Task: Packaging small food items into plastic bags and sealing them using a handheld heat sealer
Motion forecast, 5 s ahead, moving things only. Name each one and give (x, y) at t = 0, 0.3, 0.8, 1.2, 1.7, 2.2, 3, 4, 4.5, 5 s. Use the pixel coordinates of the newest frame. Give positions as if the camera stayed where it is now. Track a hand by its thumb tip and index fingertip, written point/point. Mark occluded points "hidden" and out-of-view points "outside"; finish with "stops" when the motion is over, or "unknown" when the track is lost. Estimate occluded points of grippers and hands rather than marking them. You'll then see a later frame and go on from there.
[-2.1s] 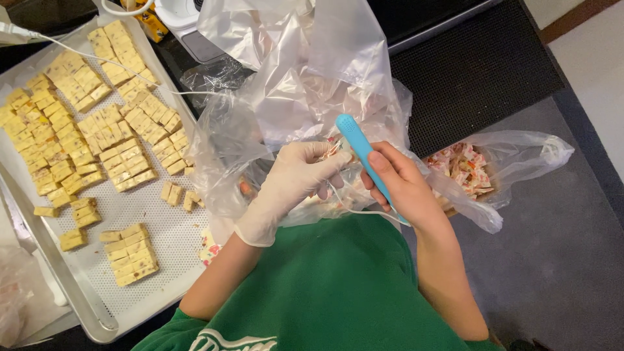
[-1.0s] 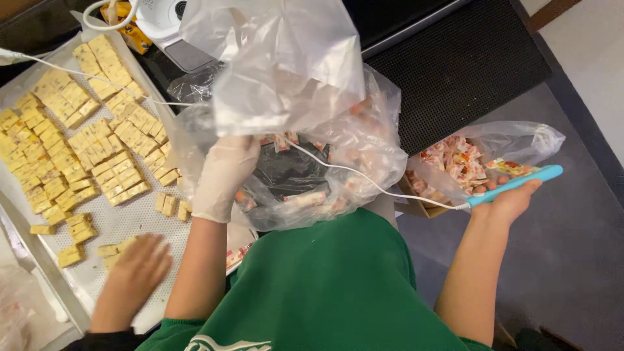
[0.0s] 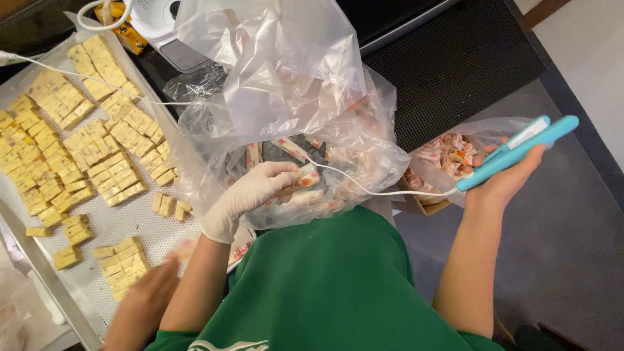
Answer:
blue handheld heat sealer: (517, 153) (455, 140) (370, 160) (364, 162) (356, 155) (355, 159) (444, 153) (505, 184) (510, 156) (361, 165)
nougat in printed wrapper: (302, 178) (325, 140) (322, 145) (321, 141) (318, 146) (317, 150) (414, 120) hidden hidden hidden
nougat in printed wrapper: hidden hidden hidden hidden hidden hidden hidden (275, 159) (300, 152) (315, 153)
left hand: (299, 177)/(300, 182) (338, 160)/(332, 149) (336, 156)/(332, 154) (328, 148)/(326, 162) (330, 156)/(327, 168) (335, 163)/(327, 175) (335, 147)/(328, 142) (276, 162)/(280, 160) (298, 145)/(322, 147) (327, 163)/(322, 175)
right hand: (538, 150)/(501, 141) (478, 132)/(432, 121) (378, 151)/(353, 154) (371, 149)/(349, 160) (361, 148)/(343, 153) (359, 150)/(343, 157) (457, 138)/(436, 141) (528, 181)/(506, 175) (534, 155)/(496, 145) (366, 157)/(345, 154)

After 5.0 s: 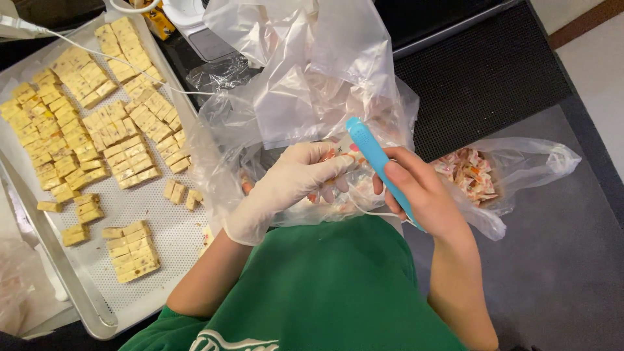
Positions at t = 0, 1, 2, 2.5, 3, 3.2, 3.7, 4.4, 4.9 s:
blue handheld heat sealer: (383, 170) (377, 172) (521, 214) (532, 206) (472, 169) (415, 155) (393, 154) (374, 167) (493, 169)
nougat in printed wrapper: (338, 153) (342, 154) (521, 196) (530, 188) hidden hidden hidden hidden hidden
nougat in printed wrapper: hidden hidden hidden (308, 179) (347, 157) (354, 157) (345, 142) (338, 152) (474, 128)
left hand: (350, 165)/(343, 176) (358, 170)/(350, 179) (294, 158)/(297, 154) (306, 180)/(310, 187) (351, 155)/(356, 152) (357, 160)/(362, 152) (350, 151)/(349, 112) (349, 164)/(334, 110) (314, 167)/(310, 155)
right hand: (390, 163)/(368, 158) (385, 165)/(367, 165) (547, 214)/(520, 203) (559, 204)/(529, 195) (495, 165)/(445, 147) (390, 169)/(403, 143) (393, 160)/(375, 139) (376, 158)/(363, 157) (507, 158)/(485, 156)

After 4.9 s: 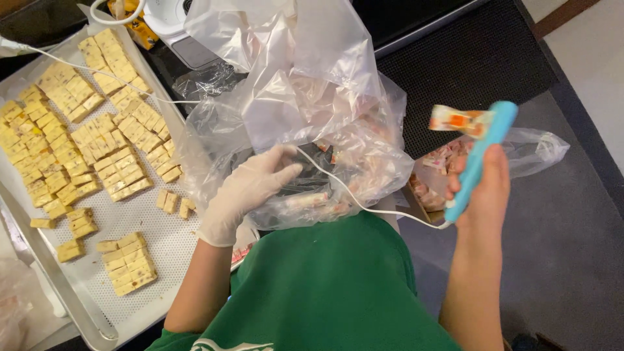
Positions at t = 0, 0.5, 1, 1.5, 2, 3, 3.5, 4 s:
blue handheld heat sealer: (481, 161) (517, 209) (521, 201) (526, 198) (527, 191) (388, 173) (384, 174) (395, 176)
nougat in printed wrapper: (459, 121) (521, 184) (524, 177) (530, 178) (531, 171) hidden hidden hidden
nougat in printed wrapper: hidden hidden (322, 157) (319, 164) (332, 159) (341, 161) (345, 167) (359, 161)
left hand: (301, 169)/(298, 156) (313, 156)/(310, 149) (320, 164)/(316, 149) (313, 182)/(308, 161) (318, 182)/(319, 137) (351, 172)/(343, 179) (362, 179)/(352, 182) (360, 165)/(354, 165)
right hand: (494, 149)/(472, 148) (544, 205)/(516, 198) (548, 197)/(521, 191) (554, 195)/(525, 188) (555, 188)/(526, 180) (392, 172)/(376, 160) (386, 172)/(369, 167) (399, 166)/(383, 161)

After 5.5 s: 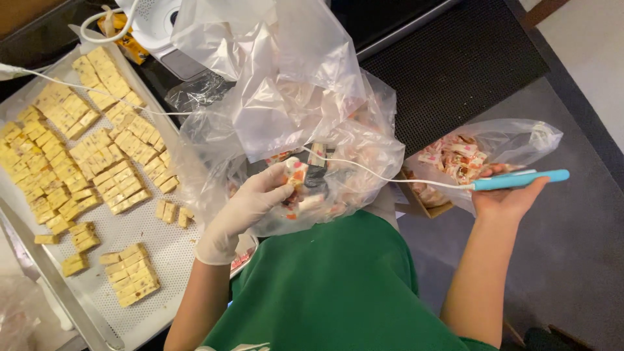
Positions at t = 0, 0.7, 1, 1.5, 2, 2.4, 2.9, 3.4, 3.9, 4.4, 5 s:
blue handheld heat sealer: (520, 180) (378, 164) (369, 167) (365, 171) (374, 169) (522, 178) (512, 179) (531, 184) (514, 163) (401, 151) (386, 157)
nougat in printed wrapper: (293, 178) (333, 157) (332, 161) (330, 162) (340, 156) (522, 149) (483, 134) (532, 151) hidden hidden hidden
nougat in printed wrapper: hidden hidden hidden hidden hidden hidden hidden hidden (315, 166) (337, 156) (332, 166)
left hand: (294, 184)/(304, 168) (347, 174)/(342, 141) (340, 174)/(312, 122) (339, 177)/(306, 120) (341, 172)/(317, 121) (300, 185)/(301, 173) (330, 163)/(315, 155) (295, 187)/(298, 165) (289, 181)/(314, 140) (337, 160)/(344, 140) (345, 180)/(344, 141)
right hand: (548, 180)/(508, 165) (385, 164)/(365, 152) (370, 159)/(353, 153) (363, 162)/(350, 161) (377, 158)/(367, 157) (545, 166)/(517, 161) (537, 166)/(493, 159) (563, 172)/(527, 167) (546, 152)/(495, 146) (414, 145)/(386, 128) (368, 176)/(366, 139)

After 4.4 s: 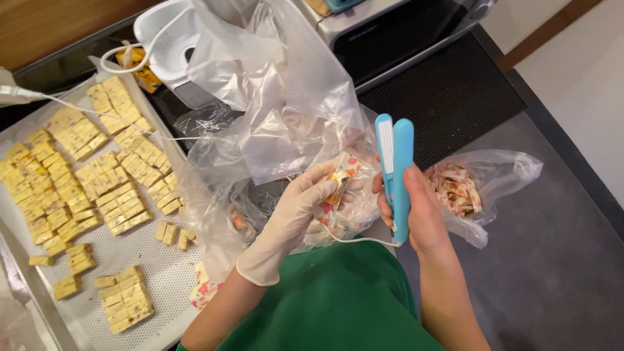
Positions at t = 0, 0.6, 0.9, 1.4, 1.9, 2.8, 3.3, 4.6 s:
blue handheld heat sealer: (397, 176) (384, 181) (382, 190) (387, 172) (400, 163) (364, 180) (393, 193) (511, 209)
nougat in printed wrapper: (338, 180) (334, 189) (337, 183) (343, 180) (341, 168) (330, 168) (365, 171) (514, 191)
left hand: (339, 183)/(345, 165) (346, 203)/(345, 167) (345, 197)/(342, 160) (352, 199)/(349, 174) (347, 179)/(344, 175) (346, 176)/(343, 171) (368, 176)/(366, 172) (299, 214)/(300, 202)
right hand: (409, 171)/(382, 155) (367, 199)/(365, 165) (362, 202)/(361, 179) (360, 197)/(377, 152) (376, 180)/(383, 152) (366, 176)/(355, 174) (396, 183)/(383, 180) (534, 202)/(519, 196)

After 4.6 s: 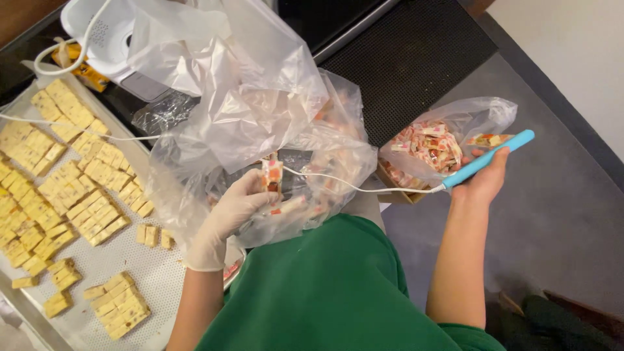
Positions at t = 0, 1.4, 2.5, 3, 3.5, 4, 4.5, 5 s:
blue handheld heat sealer: (488, 159) (333, 166) (327, 171) (349, 163) (484, 170) (490, 158) (473, 141) (334, 164)
nougat in printed wrapper: (272, 176) (280, 154) (294, 165) (313, 157) (482, 154) (487, 142) hidden hidden
nougat in printed wrapper: hidden hidden hidden hidden hidden (261, 189) (269, 151) (283, 132)
left hand: (275, 196)/(274, 184) (295, 162)/(291, 167) (307, 176)/(305, 181) (298, 169)/(299, 170) (238, 168)/(231, 168) (248, 200)/(254, 184) (281, 153)/(278, 139) (291, 140)/(270, 125)
right hand: (510, 148)/(496, 144) (335, 161)/(314, 149) (326, 165)/(313, 163) (351, 149)/(339, 148) (507, 161)/(483, 161) (510, 151)/(487, 150) (488, 130)/(469, 134) (343, 159)/(323, 155)

